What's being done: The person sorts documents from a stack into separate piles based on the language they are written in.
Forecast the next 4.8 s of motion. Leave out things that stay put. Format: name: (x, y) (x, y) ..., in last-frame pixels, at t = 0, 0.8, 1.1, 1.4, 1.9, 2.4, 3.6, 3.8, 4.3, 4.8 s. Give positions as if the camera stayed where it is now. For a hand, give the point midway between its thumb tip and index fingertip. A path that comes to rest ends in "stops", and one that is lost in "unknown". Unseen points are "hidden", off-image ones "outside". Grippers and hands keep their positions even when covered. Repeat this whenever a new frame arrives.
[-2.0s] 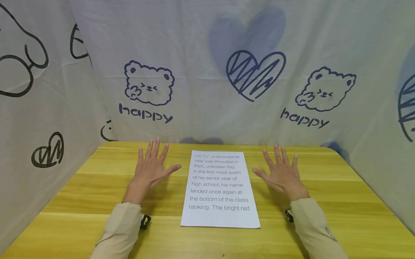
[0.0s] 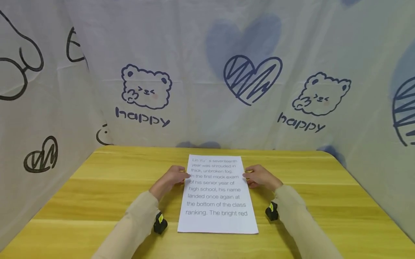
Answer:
sheet with English text: (216, 189) (216, 188) (216, 188) (215, 187) (213, 182) (213, 181) (177, 187) (171, 188) (154, 189) (145, 190)
left hand: (189, 174) (192, 174) (191, 165) (189, 165) (185, 165) (181, 164) (151, 171) (146, 172) (129, 173) (122, 174)
right hand: (240, 171) (239, 170) (238, 167) (239, 167) (241, 165) (242, 164) (208, 168) (203, 167) (189, 171) (181, 171)

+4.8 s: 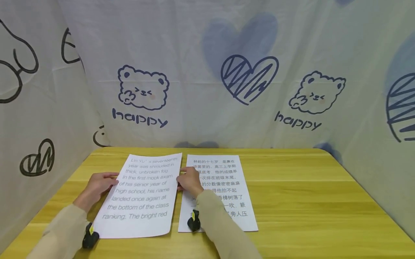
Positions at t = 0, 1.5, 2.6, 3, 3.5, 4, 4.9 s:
left hand: (121, 176) (134, 168) (171, 163) (184, 168) (185, 174) (185, 182) (189, 179)
right hand: (180, 171) (182, 171) (240, 164) (238, 171) (241, 174) (240, 180) (238, 174)

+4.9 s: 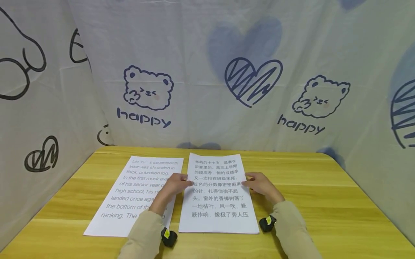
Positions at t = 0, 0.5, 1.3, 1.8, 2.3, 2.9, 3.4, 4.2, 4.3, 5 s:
sheet with Chinese text: (217, 189) (216, 187) (216, 184) (216, 181) (221, 185) (246, 176) (268, 187) (286, 191) stops
left hand: (191, 180) (188, 171) (186, 168) (185, 165) (189, 171) (213, 162) (233, 170) (251, 176) (251, 177) (254, 178)
right hand: (240, 176) (241, 172) (242, 172) (243, 167) (245, 166) (267, 163) (285, 168) (305, 178) stops

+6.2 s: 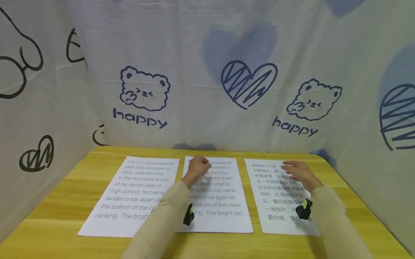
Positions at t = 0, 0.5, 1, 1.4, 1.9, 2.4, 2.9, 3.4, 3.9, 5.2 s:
sheet with English text: (212, 190) (212, 190) (212, 190) (212, 190) (212, 190) (212, 190) (211, 191) (212, 190) (213, 189) (208, 174)
left hand: (209, 162) (196, 167) (184, 169) (182, 166) (181, 169) (182, 177) (185, 184) (187, 177) (186, 174) (176, 164)
right hand: (277, 164) (252, 166) (241, 167) (242, 167) (240, 173) (239, 177) (238, 180) (238, 178) (236, 176) (238, 166)

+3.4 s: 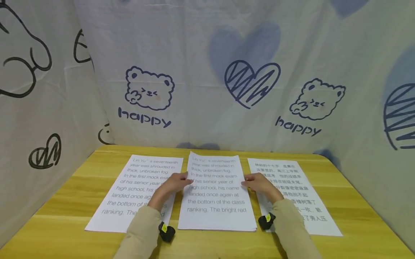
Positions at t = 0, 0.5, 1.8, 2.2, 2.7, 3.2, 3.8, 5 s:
sheet with English text: (215, 188) (216, 187) (212, 172) (199, 172) (179, 171) (161, 173) (146, 181) (147, 187)
left hand: (190, 176) (190, 172) (180, 163) (168, 163) (151, 161) (135, 163) (120, 170) (118, 169)
right hand: (241, 177) (239, 175) (241, 165) (229, 165) (210, 164) (192, 166) (180, 171) (181, 175)

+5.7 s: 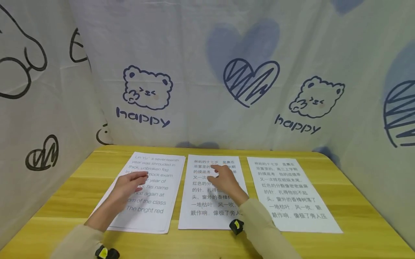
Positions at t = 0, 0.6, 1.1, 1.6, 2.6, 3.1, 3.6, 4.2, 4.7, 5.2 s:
sheet with Chinese text: (216, 188) (216, 188) (216, 188) (216, 188) (215, 188) (215, 188) (215, 187) (214, 185) (215, 179) (223, 179)
left hand: (149, 172) (173, 169) (189, 169) (185, 176) (187, 183) (188, 181) (188, 176) (184, 172) (184, 168) (190, 168)
right hand: (208, 169) (231, 164) (238, 166) (242, 172) (239, 183) (240, 182) (240, 175) (240, 174) (242, 169) (248, 167)

